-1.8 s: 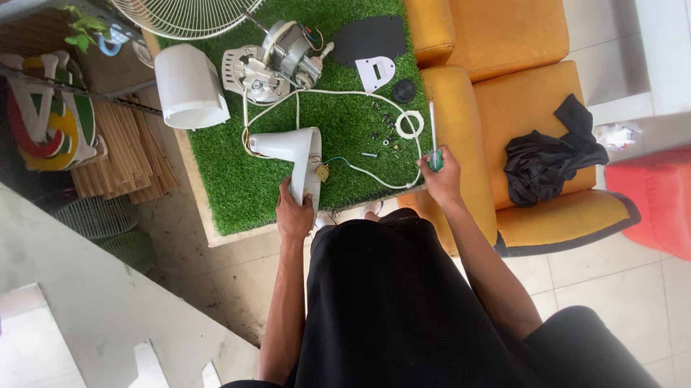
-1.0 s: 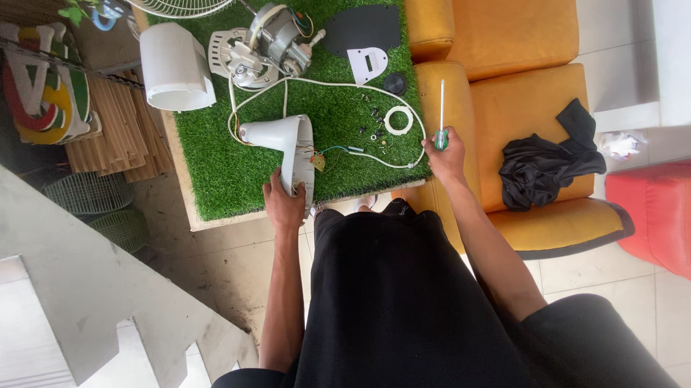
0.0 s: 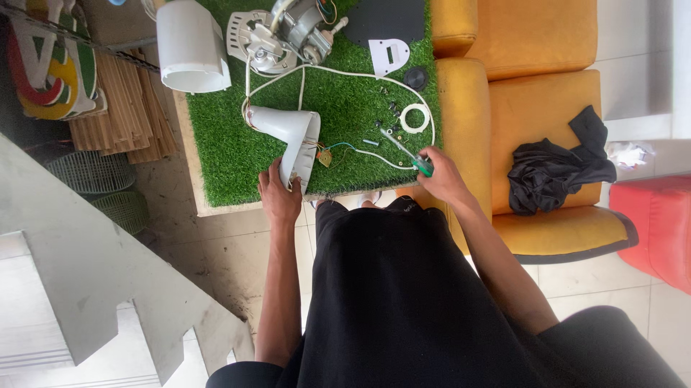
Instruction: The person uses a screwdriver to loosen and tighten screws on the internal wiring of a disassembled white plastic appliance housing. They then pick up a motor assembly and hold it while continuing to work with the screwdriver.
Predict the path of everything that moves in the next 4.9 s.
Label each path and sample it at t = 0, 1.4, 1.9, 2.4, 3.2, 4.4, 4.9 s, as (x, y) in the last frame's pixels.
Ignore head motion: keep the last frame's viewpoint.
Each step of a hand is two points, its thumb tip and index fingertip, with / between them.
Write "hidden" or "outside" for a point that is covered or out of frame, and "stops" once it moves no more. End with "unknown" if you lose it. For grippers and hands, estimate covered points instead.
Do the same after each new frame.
green-handled screwdriver: (412, 157) (311, 176) (358, 166) (421, 182) (424, 166) (369, 153) (360, 150)
white L-shaped fan housing: (294, 137) (259, 148) (236, 145) (245, 145) stops
white power cord: (412, 93) (412, 93) (412, 93) (373, 130) (325, 125) stops
left hand: (297, 182)/(277, 159) (246, 191)/(234, 164) (251, 177)/(231, 148) (365, 184)/(366, 173) (301, 181)/(298, 170) (272, 70)/(247, 23) (275, 75)/(262, 36)
right hand: (420, 173)/(421, 160) (311, 200)/(313, 186) (346, 186)/(350, 181) (406, 194)/(411, 188) (413, 182)/(415, 178) (366, 172)/(364, 150) (357, 170)/(358, 148)

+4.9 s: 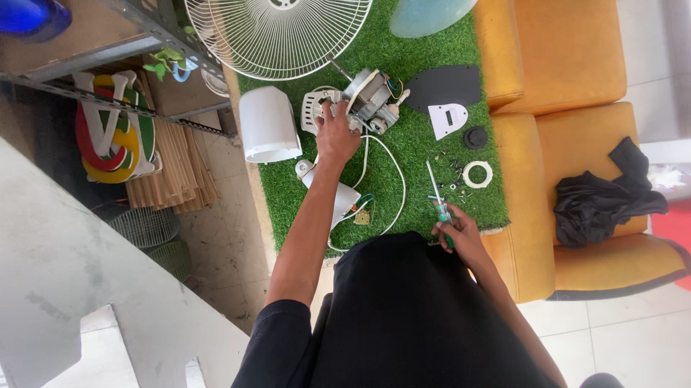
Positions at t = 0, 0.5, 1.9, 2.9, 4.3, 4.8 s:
green-handled screwdriver: (439, 205) (443, 204) (443, 199) (481, 200) (476, 202) (481, 207)
metal fan motor assembly: (369, 99) (373, 121) (399, 163) (419, 190) (417, 192) (416, 197)
left hand: (354, 136)/(345, 101) (352, 158)/(355, 133) (379, 200)/(388, 190) (398, 205)/(385, 183) (413, 189)/(384, 176) (421, 225)/(388, 159)
right hand: (438, 225)/(436, 203) (441, 224)/(440, 203) (440, 224)/(442, 203) (461, 208)/(463, 197) (450, 219)/(460, 206) (456, 222)/(465, 204)

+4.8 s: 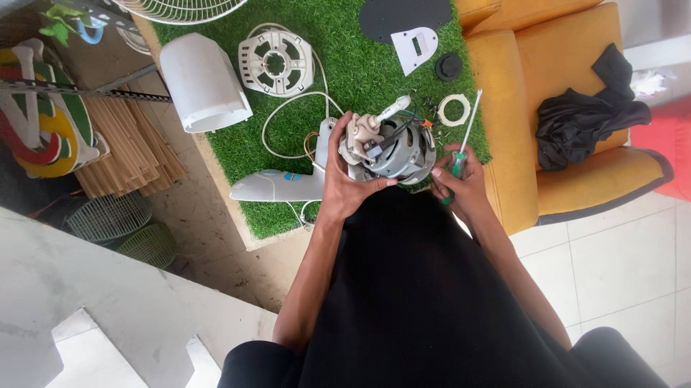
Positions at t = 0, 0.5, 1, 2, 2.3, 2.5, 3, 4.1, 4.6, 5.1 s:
green-handled screwdriver: (462, 151) (440, 142) (432, 151) (433, 166) (432, 166) (439, 163) (434, 183) (432, 184) (438, 163) (432, 149)
metal fan motor assembly: (391, 149) (392, 160) (399, 158) (367, 166) (371, 174) (377, 172) (367, 179) (367, 177) (376, 159) (382, 154)
left hand: (397, 185)/(352, 113) (400, 198)/(361, 137) (405, 194)/(372, 134) (354, 203)/(322, 124) (355, 206)/(333, 123) (354, 205)/(337, 125) (301, 171)/(349, 115) (305, 138)/(358, 114) (325, 132)/(359, 122) (334, 134)/(349, 117)
right hand: (436, 171)/(445, 149) (423, 164)/(425, 134) (415, 175)/(418, 145) (429, 193)/(415, 176) (418, 199)/(414, 179) (417, 201)/(423, 181) (400, 217)/(417, 199) (398, 216)/(414, 200) (405, 192)/(420, 176) (408, 176)/(420, 161)

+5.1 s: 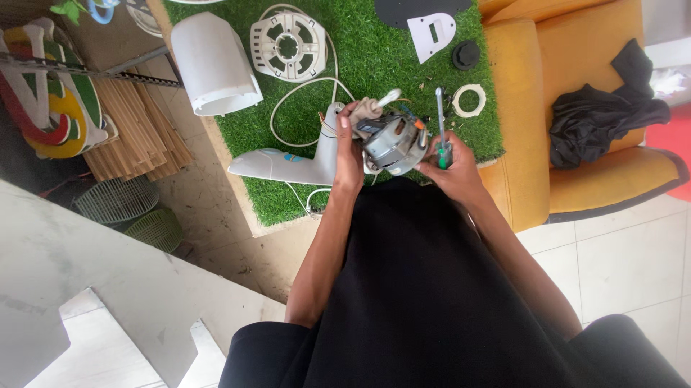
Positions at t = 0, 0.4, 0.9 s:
left hand: (344, 118)/(359, 103) (387, 138)/(371, 108) (370, 125)/(372, 111)

